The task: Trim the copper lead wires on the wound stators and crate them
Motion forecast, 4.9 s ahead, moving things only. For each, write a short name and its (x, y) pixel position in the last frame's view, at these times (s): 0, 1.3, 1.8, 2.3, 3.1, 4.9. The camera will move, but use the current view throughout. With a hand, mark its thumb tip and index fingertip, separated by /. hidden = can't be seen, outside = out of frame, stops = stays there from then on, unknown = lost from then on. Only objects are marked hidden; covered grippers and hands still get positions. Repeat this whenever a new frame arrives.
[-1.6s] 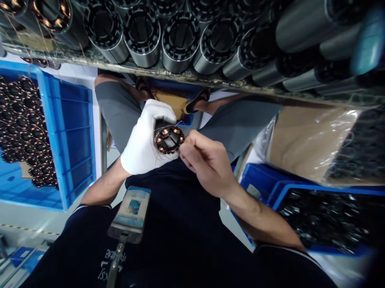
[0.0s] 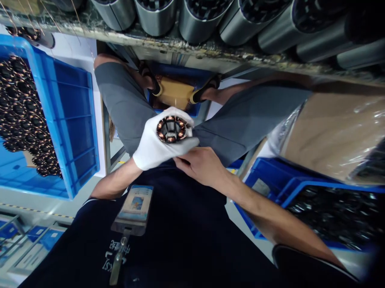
copper-wound stator: (171, 130) (179, 145) (181, 151) (193, 160) (197, 155) (148, 126)
left hand: (199, 144)/(191, 126) (186, 147)/(189, 141) (198, 169)/(195, 139) (202, 169)/(200, 155) (203, 164)/(203, 160) (175, 127)/(154, 100)
right hand: (179, 154)/(188, 166) (205, 140)/(195, 134) unknown

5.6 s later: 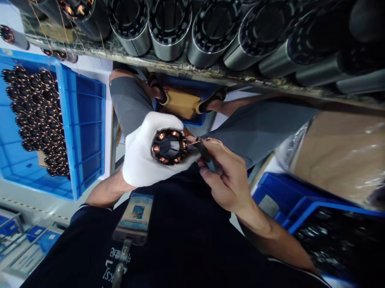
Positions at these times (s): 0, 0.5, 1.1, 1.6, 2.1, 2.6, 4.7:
copper-wound stator: (170, 147) (164, 134) (181, 150) (185, 152) (190, 152) (197, 155) hidden
teal-handled wire cutters: (206, 154) (194, 128) (214, 148) (221, 169) (219, 165) (219, 161) (166, 141)
left hand: (198, 152)/(181, 130) (179, 137)/(173, 127) (195, 183)/(199, 161) (197, 172)/(197, 156) (199, 164)/(192, 155) (202, 168)/(199, 159) outside
right hand: (201, 167)/(188, 139) (181, 135)/(175, 134) (184, 170)/(185, 148) (226, 170)/(200, 150) (222, 163)/(197, 144) (221, 160)/(200, 140) (154, 152)/(158, 143)

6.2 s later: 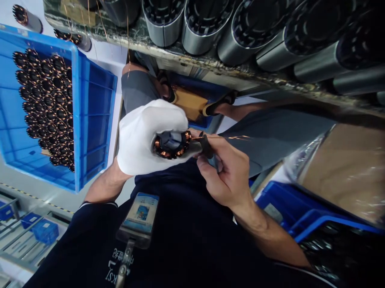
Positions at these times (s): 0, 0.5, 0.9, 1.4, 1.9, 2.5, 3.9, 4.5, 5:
copper-wound stator: (171, 144) (175, 130) (206, 138) (203, 148) (203, 151) (210, 159) (23, 155) (38, 146) hidden
teal-handled wire cutters: (206, 149) (202, 125) (237, 125) (249, 172) (241, 171) (235, 167) hidden hidden (182, 140)
left hand: (194, 161)/(180, 126) (197, 142)/(187, 114) (193, 164)/(190, 125) (213, 173)/(218, 153) (214, 168)/(206, 153) (216, 173)/(212, 158) (38, 155)/(23, 152) (47, 143)/(42, 142) (41, 113)/(7, 96)
right hand: (198, 159)/(187, 141) (189, 133)/(180, 131) (194, 157)/(202, 130) (240, 171)/(221, 142) (240, 172)/(217, 144) (233, 169)/(214, 142) unknown

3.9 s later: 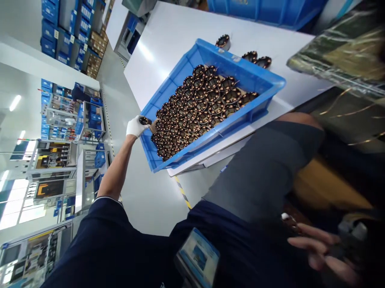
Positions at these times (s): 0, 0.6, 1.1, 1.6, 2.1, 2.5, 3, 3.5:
teal-handled wire cutters: hidden hidden (337, 254) outside hidden hidden outside hidden
left hand: (150, 126)/(145, 118) (157, 121)/(154, 118) (196, 112)/(188, 91) outside unknown

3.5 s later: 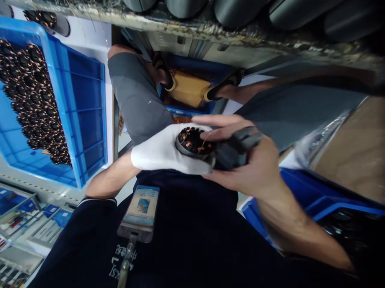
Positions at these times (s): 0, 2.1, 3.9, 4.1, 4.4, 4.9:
copper-wound stator: (194, 142) (200, 152) (50, 156) hidden hidden hidden
copper-wound stator: outside outside outside outside outside (147, 108)
teal-handled wire cutters: (239, 144) (231, 159) hidden hidden (174, 149) (203, 140)
left hand: (209, 173)/(211, 151) (212, 169)/(207, 156) (51, 152)/(43, 154) (37, 140)/outside (109, 7)/outside (188, 124)/(150, 70)
right hand: (185, 164)/(191, 134) (230, 160)/(206, 138) unknown

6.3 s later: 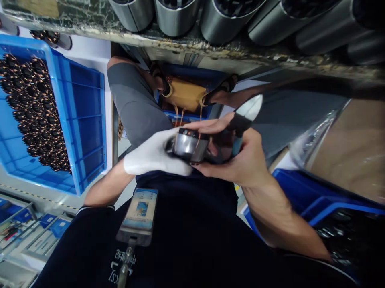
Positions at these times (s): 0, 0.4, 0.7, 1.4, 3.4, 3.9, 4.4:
copper-wound stator: (191, 145) (188, 144) (188, 144) (202, 148) (35, 181) (34, 169) (40, 168)
teal-handled wire cutters: (242, 124) (234, 161) (232, 165) (232, 159) outside hidden hidden
left hand: (194, 166)/(196, 147) (202, 164)/(204, 146) (202, 160)/(200, 148) (205, 156)/(206, 144) (48, 180)/(48, 186) (36, 165)/(40, 166) (42, 165)/(47, 168)
right hand: (190, 164)/(202, 135) (233, 164)/(207, 132) (234, 163)/(212, 139) (230, 156)/(206, 130) (67, 45)/outside unknown

